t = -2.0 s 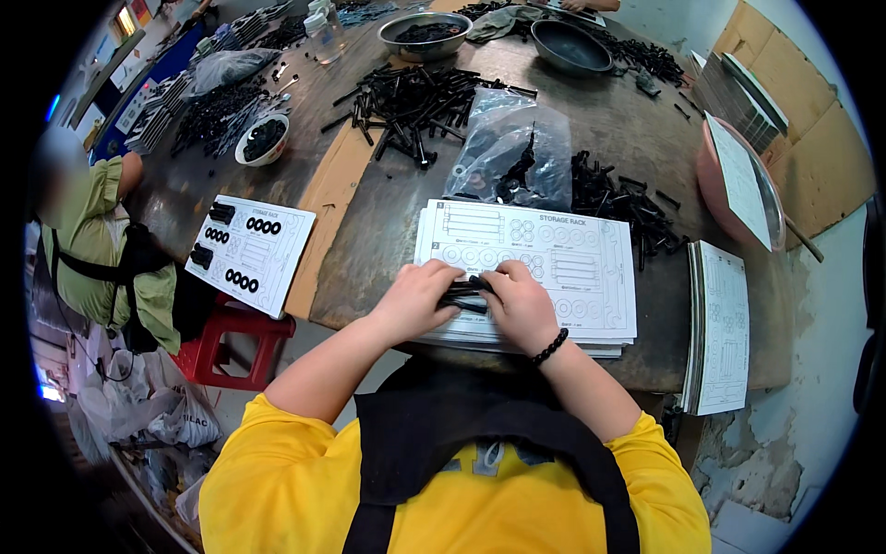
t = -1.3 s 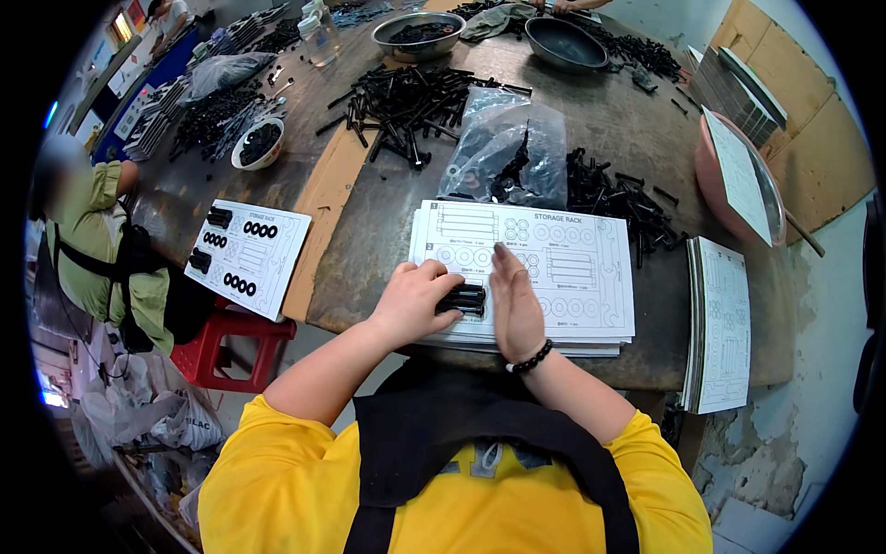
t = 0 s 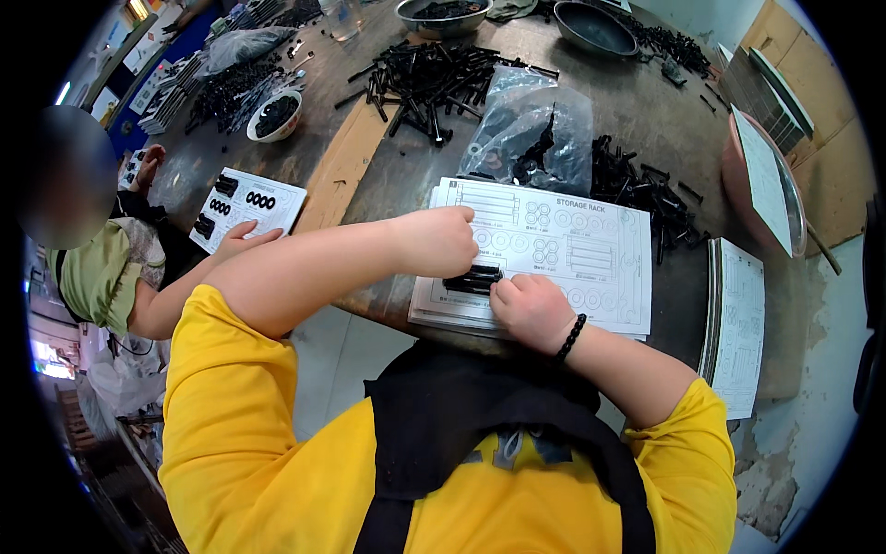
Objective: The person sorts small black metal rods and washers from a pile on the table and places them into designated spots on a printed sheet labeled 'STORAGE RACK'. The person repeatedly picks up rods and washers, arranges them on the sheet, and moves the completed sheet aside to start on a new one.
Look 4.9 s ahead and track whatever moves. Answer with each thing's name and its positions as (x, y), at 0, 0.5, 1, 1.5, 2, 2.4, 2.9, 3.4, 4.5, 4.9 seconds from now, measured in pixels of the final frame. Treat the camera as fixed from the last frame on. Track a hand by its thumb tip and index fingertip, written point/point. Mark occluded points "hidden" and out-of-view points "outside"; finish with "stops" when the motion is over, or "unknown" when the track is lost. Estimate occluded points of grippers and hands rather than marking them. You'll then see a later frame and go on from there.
bunch of long black bolts: hidden hidden hidden (440, 100) (504, 198) (499, 203) (497, 210) (481, 201) (488, 207) (488, 207)
left hand: (443, 259)/(437, 260) (440, 263)/(444, 258) (423, 133)/(438, 123) (443, 114)/(440, 98) (490, 218)/(509, 194) (477, 216)/(498, 178) (458, 219)/(463, 200) (467, 219)/(475, 191) (482, 177)/(488, 166) (487, 151)/(486, 152)
right hand: (505, 309)/(507, 309) (507, 309)/(504, 301) (523, 299)/(519, 284) (529, 255)/(527, 240) (522, 199)/(512, 181) (513, 227)/(529, 214) (535, 217)/(536, 211) (502, 207)/(511, 199) (568, 172)/(562, 165) (558, 165)/(561, 168)

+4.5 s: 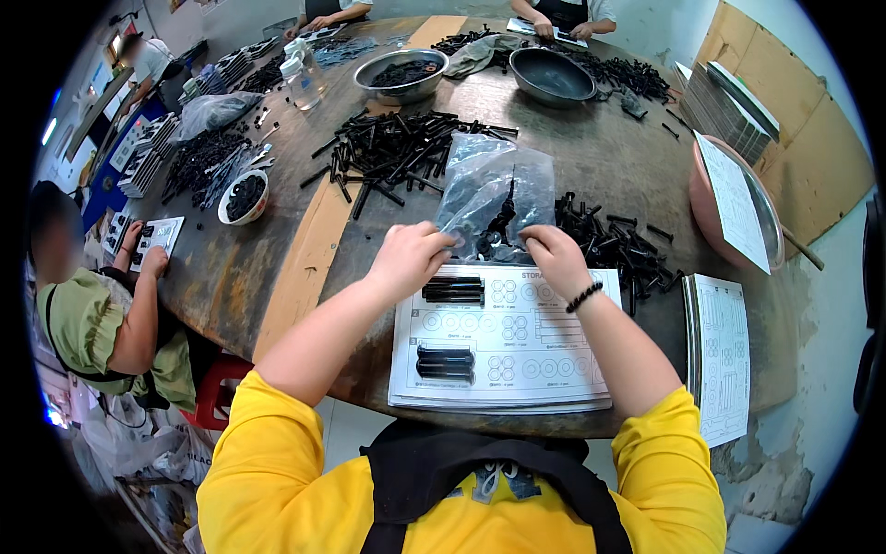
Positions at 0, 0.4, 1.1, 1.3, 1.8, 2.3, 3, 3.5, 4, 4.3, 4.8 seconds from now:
black washer: hidden hidden hidden hidden (489, 196) (479, 244) (445, 315) (466, 321) (447, 322) stops
black washer: hidden hidden hidden hidden (499, 197) (491, 243) (483, 320) (493, 326) (468, 322) (455, 318) (468, 324)
left hand: (444, 257)/(449, 245) (449, 226)/(448, 226) (485, 209)/(491, 196) (478, 206)/(484, 194) (486, 204)/(483, 202) (476, 252)/(470, 242) (432, 322)/(436, 308) (437, 326)/(462, 321) (413, 318)/(431, 312) (408, 334)/(427, 324) (413, 304)/(432, 291)
right hand: (530, 241)/(523, 233) (520, 231)/(524, 232) (504, 207)/(504, 194) (496, 208)/(499, 200) (496, 202)/(496, 199) (493, 250)/(492, 246) (495, 316)/(501, 320) (509, 331)/(499, 325) (493, 323)/(481, 315) (473, 328)/(459, 321) (499, 299)/(498, 295)

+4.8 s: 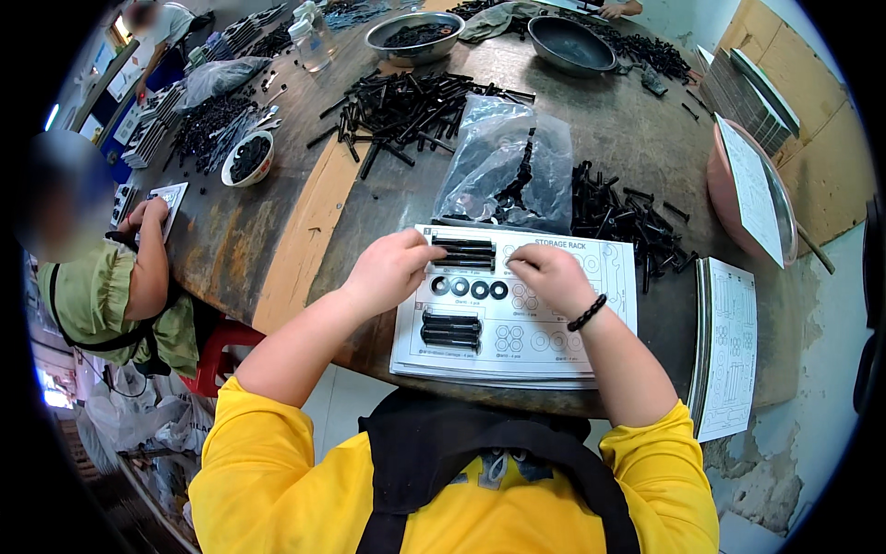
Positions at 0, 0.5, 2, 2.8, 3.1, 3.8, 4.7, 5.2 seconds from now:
left hand: (422, 267)/(442, 254) (494, 198)/(498, 168) (546, 249)/(541, 240) (521, 262)/(537, 258) (514, 266)/(531, 261) (475, 182)/(485, 171) (494, 181)/(500, 170) (495, 198)/(486, 193)
right hand: (511, 265)/(510, 261) (518, 191)/(520, 184) (572, 258)/(578, 253) (599, 271)/(589, 264) (596, 271)/(587, 264) (501, 198)/(511, 188) (541, 174)/(541, 181) (592, 282)/(592, 283)

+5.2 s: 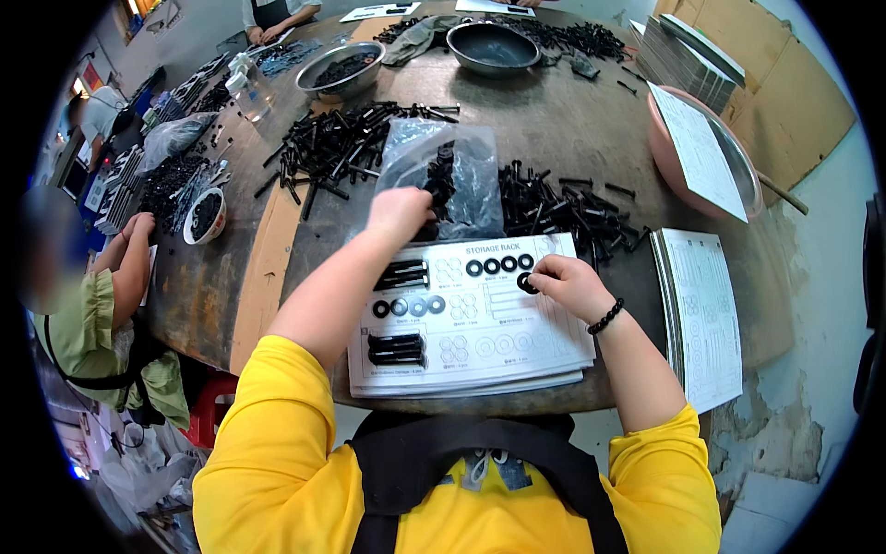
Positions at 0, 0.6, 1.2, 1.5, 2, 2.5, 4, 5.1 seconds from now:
printed storage rack sheet: (467, 309) (467, 309) (467, 309) (467, 309) (467, 309) (472, 308) (273, 324) (247, 321)
black washer: (473, 269) (473, 269) (473, 269) (473, 269) (472, 266) (233, 296) stops
black washer: (527, 281) (515, 339) stops
black washer: hidden hidden (483, 341) (479, 341) (224, 356) stops
black washer: hidden hidden (538, 340) (538, 335) (248, 362) stops
left hand: (428, 216)/(419, 212) (490, 339)/(487, 331) (472, 356)/(489, 344) (460, 358)/(478, 348) (469, 278)/(469, 258) (447, 285)/(444, 256) (199, 358)/(197, 353) (301, 204)/(303, 202)
right hand: (531, 280)/(533, 280) (529, 331)/(540, 326) (545, 349)/(535, 342) (551, 345)/(544, 339) (574, 299)/(567, 285) (584, 303)/(579, 287) (332, 305)/(324, 308) (444, 317)/(439, 309)

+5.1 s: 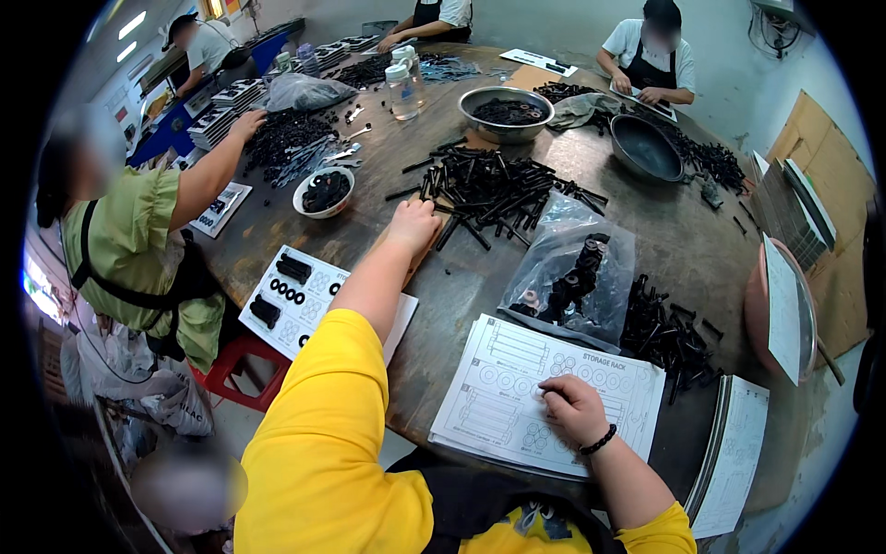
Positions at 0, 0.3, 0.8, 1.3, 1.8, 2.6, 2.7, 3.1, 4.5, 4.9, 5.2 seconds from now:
bunch of long black bolts: hidden hidden hidden (436, 206) (508, 281) (534, 366) (526, 379) (542, 336) (518, 337) (516, 335) (510, 334)
left hand: (432, 227)/(433, 225) (446, 212)/(454, 201) (442, 225)/(443, 213) (426, 223)/(421, 214) (482, 311)/(496, 290) (487, 384)/(503, 370) (481, 392)/(492, 387) (507, 345)/(515, 338) (505, 354)/(520, 326) stops
right hand: (545, 398)/(542, 389) (543, 405)/(539, 393) (541, 404)/(538, 393) (544, 400)/(540, 392) (565, 319)/(563, 270) (558, 385)/(555, 371) (551, 392)/(549, 380) (566, 355)/(571, 344) (649, 344)/(637, 327) (673, 391)/(663, 379) (663, 397)/(657, 388)

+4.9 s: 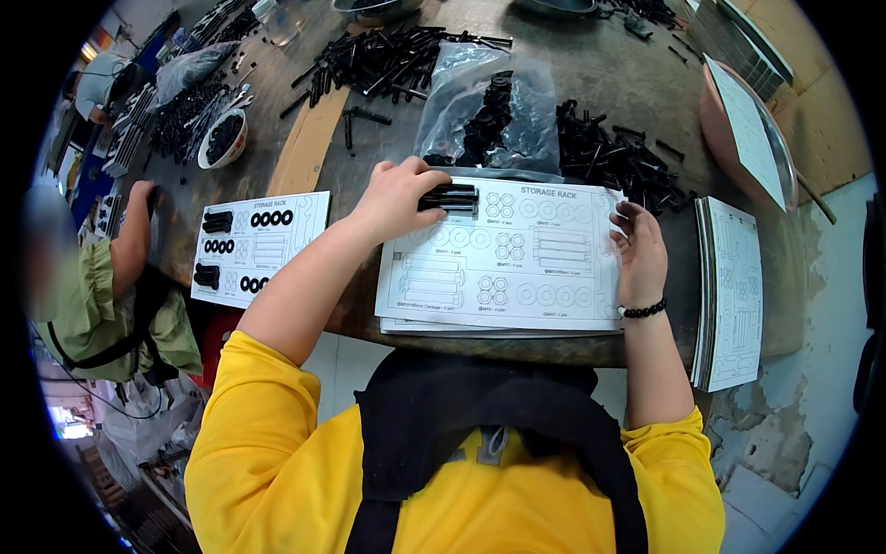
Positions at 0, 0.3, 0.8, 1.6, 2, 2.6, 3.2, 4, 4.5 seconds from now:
bunch of black bolts: hidden hidden hidden hidden (478, 169) (420, 274) (431, 281) stops
left hand: (437, 215)/(444, 184) (433, 219)/(440, 179) (569, 166)/(593, 156) (572, 161)/(570, 148) (472, 189)/(476, 170) (407, 298)/(413, 256) (421, 304)/(431, 261) (400, 273)/(413, 266) (425, 262)/(418, 260)
right hand: (640, 216)/(624, 204) (631, 226)/(621, 217) (623, 157)/(615, 139) (617, 167)/(626, 158) (613, 167)/(615, 158) (426, 273)/(432, 258) (475, 255)/(460, 231) (462, 310)/(464, 307) (464, 312)/(466, 309)

